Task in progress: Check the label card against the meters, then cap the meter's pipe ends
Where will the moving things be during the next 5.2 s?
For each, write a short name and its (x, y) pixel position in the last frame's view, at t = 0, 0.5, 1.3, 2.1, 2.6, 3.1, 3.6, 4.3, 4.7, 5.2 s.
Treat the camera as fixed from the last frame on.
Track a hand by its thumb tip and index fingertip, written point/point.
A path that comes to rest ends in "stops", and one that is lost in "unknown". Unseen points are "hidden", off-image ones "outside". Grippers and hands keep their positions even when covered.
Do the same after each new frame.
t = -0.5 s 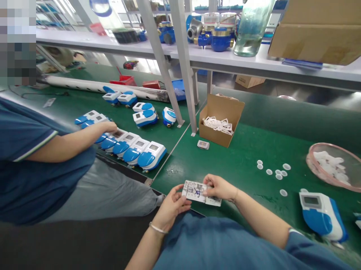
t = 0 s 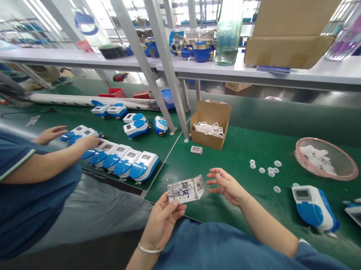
printed label card with handwriting: (186, 191) (192, 199) (201, 209) (157, 178) (166, 144) (152, 154) (155, 153) (133, 152) (133, 152) (126, 143)
left hand: (181, 201)/(178, 193) (174, 202)/(167, 201) (192, 217)/(195, 199) (150, 181)/(154, 174) (133, 173)/(124, 172) (134, 171)/(123, 167) (134, 173)/(123, 170) (126, 176)/(116, 169) (126, 175)/(116, 169) (113, 169)/(99, 164)
right hand: (217, 175)/(212, 172) (215, 193)/(219, 189) (195, 193)/(193, 184) (159, 178)/(156, 176) (157, 145)/(158, 146) (145, 159)/(146, 162) (150, 155)/(150, 159) (129, 157)/(132, 159) (128, 158)/(132, 163) (121, 148)/(124, 151)

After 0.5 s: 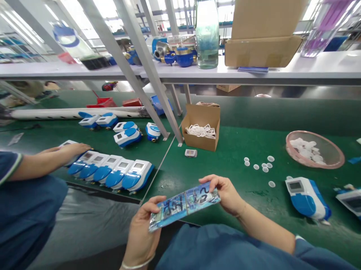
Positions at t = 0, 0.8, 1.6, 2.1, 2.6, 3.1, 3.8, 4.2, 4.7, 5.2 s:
printed label card with handwriting: (184, 205) (195, 215) (150, 187) (159, 151) (145, 162) (149, 161) (126, 162) (126, 163) (118, 153) (115, 159)
left hand: (165, 211)/(158, 211) (183, 224)/(187, 206) (141, 191)/(146, 184) (125, 184)/(116, 184) (127, 182)/(115, 180) (128, 184)/(116, 183) (119, 188)/(108, 182) (119, 188)/(108, 182) (104, 182)/(90, 179) (108, 180)/(96, 176)
right hand: (205, 197)/(210, 192) (186, 199)/(185, 190) (151, 187)/(149, 186) (149, 154)/(150, 154) (138, 168)/(140, 172) (143, 164)/(144, 168) (121, 168)/(124, 170) (120, 169)/(125, 174) (113, 159)/(117, 162) (108, 165)/(113, 170)

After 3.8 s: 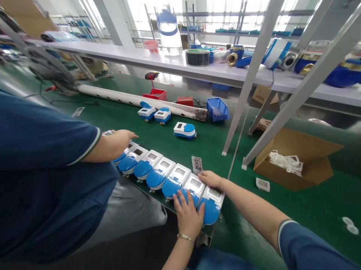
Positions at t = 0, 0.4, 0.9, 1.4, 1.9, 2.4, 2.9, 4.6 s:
printed label card with handwriting: (197, 166) (197, 167) (187, 153) (183, 158) (182, 159) (184, 158) (192, 151) (171, 140)
left hand: (203, 203)/(190, 191) (202, 202)/(189, 191) (185, 189)/(172, 181) (186, 186)/(173, 177) (185, 187)/(173, 178) (185, 188)/(172, 179) (182, 196)/(173, 177) (148, 176)/(140, 168)
right hand: (199, 175)/(198, 177) (199, 176)/(200, 182) (188, 160)/(187, 163) (182, 166)/(183, 172) (182, 166)/(182, 171) (184, 164)/(183, 167) (189, 157)/(188, 161) (167, 148)/(167, 151)

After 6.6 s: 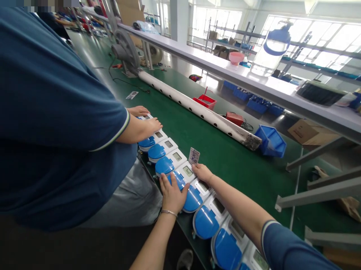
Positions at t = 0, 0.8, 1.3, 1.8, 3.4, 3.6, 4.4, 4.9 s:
printed label card with handwriting: (193, 157) (189, 143) (182, 146) (190, 147) hidden hidden hidden (163, 131)
left hand: (187, 184)/(172, 174) (171, 168)/(160, 160) (174, 169)/(167, 160) (175, 169)/(167, 160) (164, 157)/(157, 148) (164, 156)/(157, 148) (153, 145)/(145, 137) (154, 146)/(146, 138)
right hand: (192, 166)/(191, 170) (187, 148)/(185, 152) (180, 153)/(177, 157) (185, 151)/(181, 155) unknown

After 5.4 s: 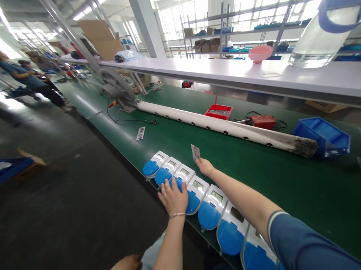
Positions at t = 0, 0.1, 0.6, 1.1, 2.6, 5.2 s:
printed label card with handwriting: (196, 153) (190, 157) (190, 159) (189, 153) (163, 149) hidden
left hand: (185, 185)/(175, 179) (185, 182)/(176, 175) (186, 183)/(177, 175) (178, 182)/(168, 175) (158, 171)/(152, 162) unknown
right hand: (197, 160)/(195, 162) (191, 164)/(189, 167) (189, 167)/(188, 171) (187, 159)/(186, 161) (162, 155)/(164, 158) outside

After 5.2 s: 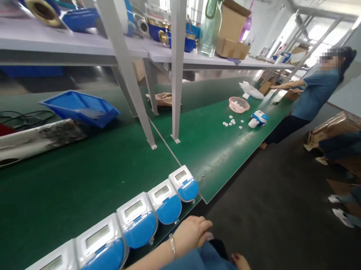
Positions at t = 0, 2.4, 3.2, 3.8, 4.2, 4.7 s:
blue and white water meter: (184, 184) (238, 130) (237, 132) (238, 135) stops
small white plastic cap: hidden (239, 117) (239, 127) stops
small white plastic cap: hidden (226, 115) (226, 128) (226, 139) (227, 139) (229, 138)
left hand: (208, 236)/(214, 229) (229, 128)/(226, 129) (222, 128)/(220, 129) (228, 138)/(223, 140) (227, 137)/(226, 142) (229, 137)/(227, 140)
right hand: (233, 249)/(233, 255) (236, 126)/(232, 122) (238, 129)/(234, 130) stops

